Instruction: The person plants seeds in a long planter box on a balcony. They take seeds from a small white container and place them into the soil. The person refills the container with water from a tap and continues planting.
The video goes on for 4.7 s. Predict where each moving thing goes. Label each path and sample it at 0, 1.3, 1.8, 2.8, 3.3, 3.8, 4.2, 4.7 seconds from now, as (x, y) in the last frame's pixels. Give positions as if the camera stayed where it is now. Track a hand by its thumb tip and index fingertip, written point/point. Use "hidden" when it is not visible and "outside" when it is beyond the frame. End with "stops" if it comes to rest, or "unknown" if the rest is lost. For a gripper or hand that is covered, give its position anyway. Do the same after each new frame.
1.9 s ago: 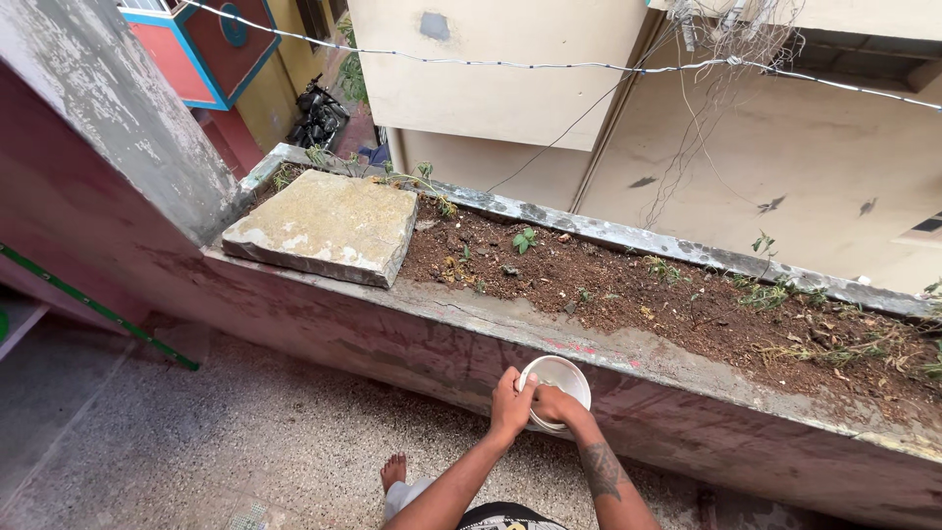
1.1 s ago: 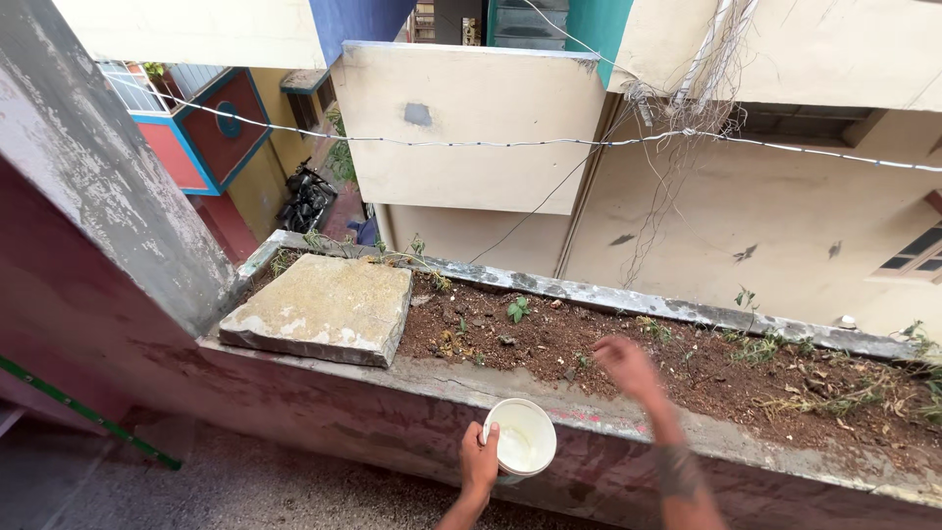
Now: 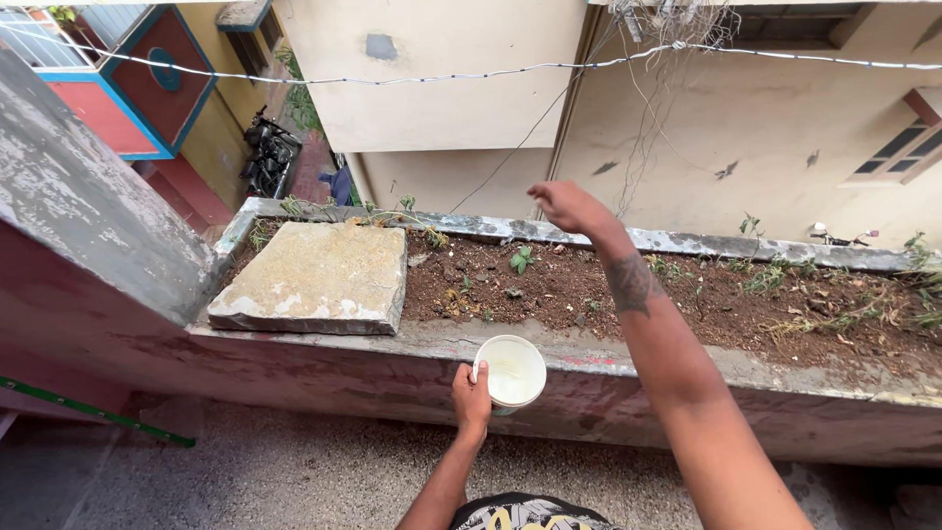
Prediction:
small white plastic container: (509, 372) (540, 385) (540, 385) (546, 386) (544, 387) (524, 376) (478, 370) (443, 374)
left hand: (480, 363)/(476, 384) (515, 370)/(506, 390) (515, 370)/(505, 391) (521, 369)/(513, 391) (521, 370)/(509, 391) (496, 365)/(490, 387) (451, 360)/(444, 383) (415, 365)/(411, 387)
right hand: (539, 197)/(531, 191) (556, 220)/(546, 218) (529, 390)/(525, 378) (795, 180)/(775, 178) (529, 391)/(528, 386) (543, 318)/(539, 334) (482, 205)/(463, 212) (467, 300)/(468, 305)

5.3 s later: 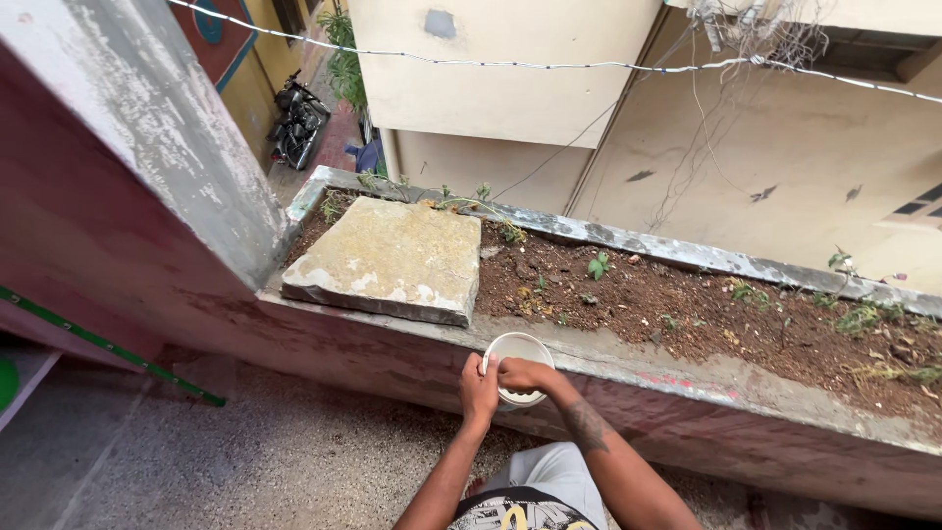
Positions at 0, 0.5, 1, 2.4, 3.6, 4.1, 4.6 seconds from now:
small white plastic container: (518, 370) (489, 358) (431, 344) (375, 306) (407, 264) (413, 258) (414, 259)
left hand: (492, 355)/(484, 375) (461, 342)/(455, 364) (402, 329)/(393, 352) (355, 291)/(340, 310) (424, 279)/(428, 267) (430, 286)/(440, 282) (432, 289)/(442, 282)
right hand: (496, 381)/(505, 388) (574, 288)/(581, 302) (465, 212)/(460, 207) (385, 238)/(386, 242) (403, 293)/(430, 233) (403, 291)/(441, 231) (404, 290)/(444, 235)

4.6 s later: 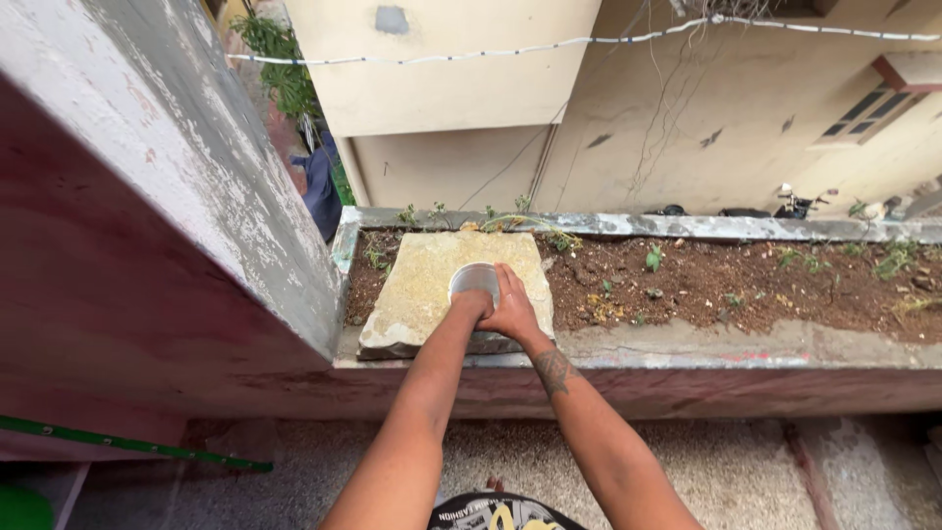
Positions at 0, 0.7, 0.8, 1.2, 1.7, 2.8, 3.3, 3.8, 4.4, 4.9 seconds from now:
left hand: (485, 314)/(489, 304) (490, 296)/(495, 266) (491, 290)/(497, 264) (492, 290)/(495, 282) (497, 301)/(499, 289) (408, 193)/(403, 194) (490, 298)/(506, 296) (501, 312)/(498, 309) (514, 196)/(500, 211) (452, 171)/(437, 177)

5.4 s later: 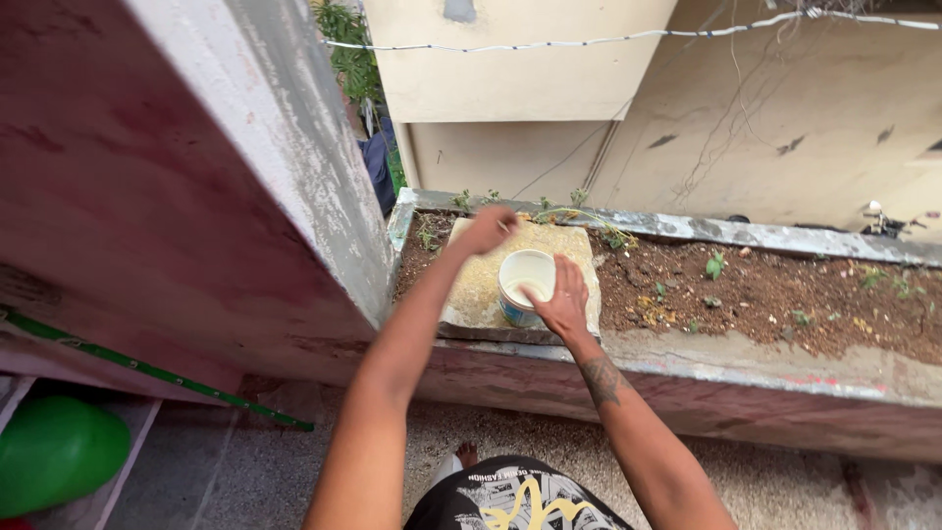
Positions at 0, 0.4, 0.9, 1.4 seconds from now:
small white plastic container: (527, 284) (545, 288) (532, 298) (539, 299)
left hand: (513, 230)/(517, 224) (545, 321)/(532, 253) (529, 300)/(514, 251) (481, 230)/(508, 215)
right hand: (521, 296)/(555, 260) (523, 304)/(521, 296) (533, 285)/(536, 289) (507, 226)/(499, 228)

